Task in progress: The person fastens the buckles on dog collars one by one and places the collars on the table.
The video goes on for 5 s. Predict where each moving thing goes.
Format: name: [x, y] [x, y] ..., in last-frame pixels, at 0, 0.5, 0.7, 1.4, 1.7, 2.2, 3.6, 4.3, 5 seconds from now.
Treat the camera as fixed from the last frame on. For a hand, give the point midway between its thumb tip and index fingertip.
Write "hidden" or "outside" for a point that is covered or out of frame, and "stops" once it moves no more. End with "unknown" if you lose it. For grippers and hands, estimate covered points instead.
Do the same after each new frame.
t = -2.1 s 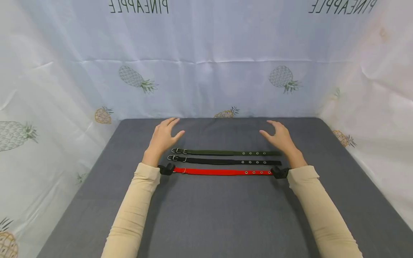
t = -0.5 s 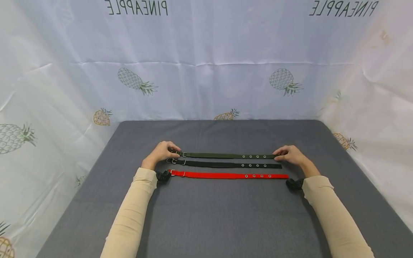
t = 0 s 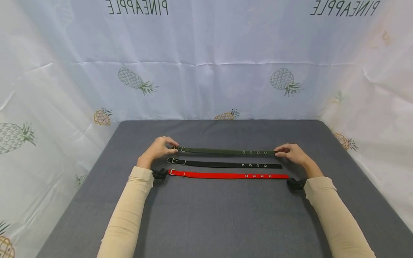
olive green dog collar: [225, 152] [225, 146] [225, 141] [225, 141] [226, 148] [225, 152] [228, 167] [224, 165] [222, 165]
left hand: [178, 150] [173, 143] [171, 141] [172, 139] [180, 138] [189, 137] [213, 140] [213, 142] [216, 146]
right hand: [277, 154] [279, 147] [280, 144] [280, 136] [274, 134] [261, 134] [232, 134] [223, 142] [220, 146]

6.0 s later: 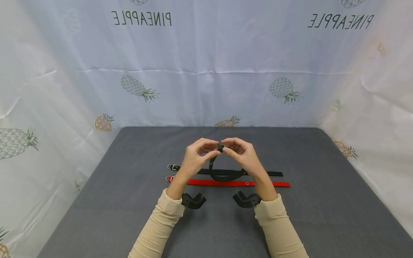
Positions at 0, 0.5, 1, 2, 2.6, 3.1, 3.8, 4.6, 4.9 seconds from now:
left hand: [219, 150] [218, 150] [218, 149] [205, 139] [209, 142] [221, 150] [219, 147] stops

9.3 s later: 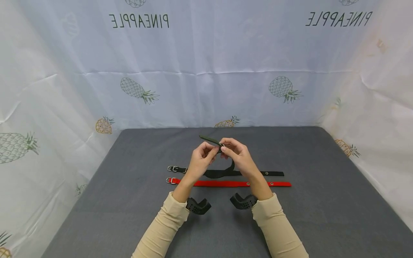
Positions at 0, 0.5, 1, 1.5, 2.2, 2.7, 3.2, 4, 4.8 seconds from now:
olive green dog collar: [218, 173] [218, 171] [217, 171] [219, 173] [220, 170] [220, 168] [219, 168] [218, 164] [217, 162]
right hand: [221, 146] [222, 149] [221, 149] [224, 148] [231, 143] [233, 141] [230, 142] [227, 147] [228, 153]

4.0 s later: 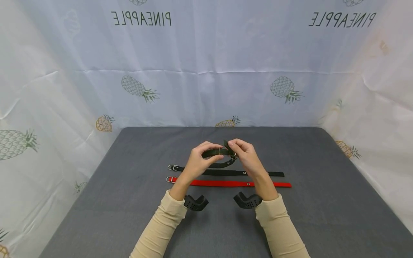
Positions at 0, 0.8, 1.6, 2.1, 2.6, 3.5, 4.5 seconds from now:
left hand: [223, 154] [222, 155] [223, 155] [221, 152] [221, 153] [216, 149] [210, 145]

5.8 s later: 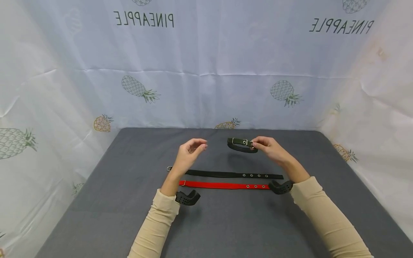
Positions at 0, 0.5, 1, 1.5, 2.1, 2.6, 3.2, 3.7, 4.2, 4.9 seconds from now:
olive green dog collar: [242, 147] [250, 145] [256, 145] [258, 147] [258, 151] stops
black dog collar: [226, 175] [226, 175] [226, 175] [226, 175] [226, 175] [226, 175] [226, 175] [227, 174] [227, 174] [224, 150]
left hand: [206, 145] [206, 145] [204, 145] [204, 145] [204, 145] [205, 145] [201, 154] [191, 169] [187, 173] [185, 149]
right hand: [253, 145] [260, 148] [266, 151] [266, 155] [265, 162] [264, 162] [264, 166] [264, 177] [265, 178] [267, 165]

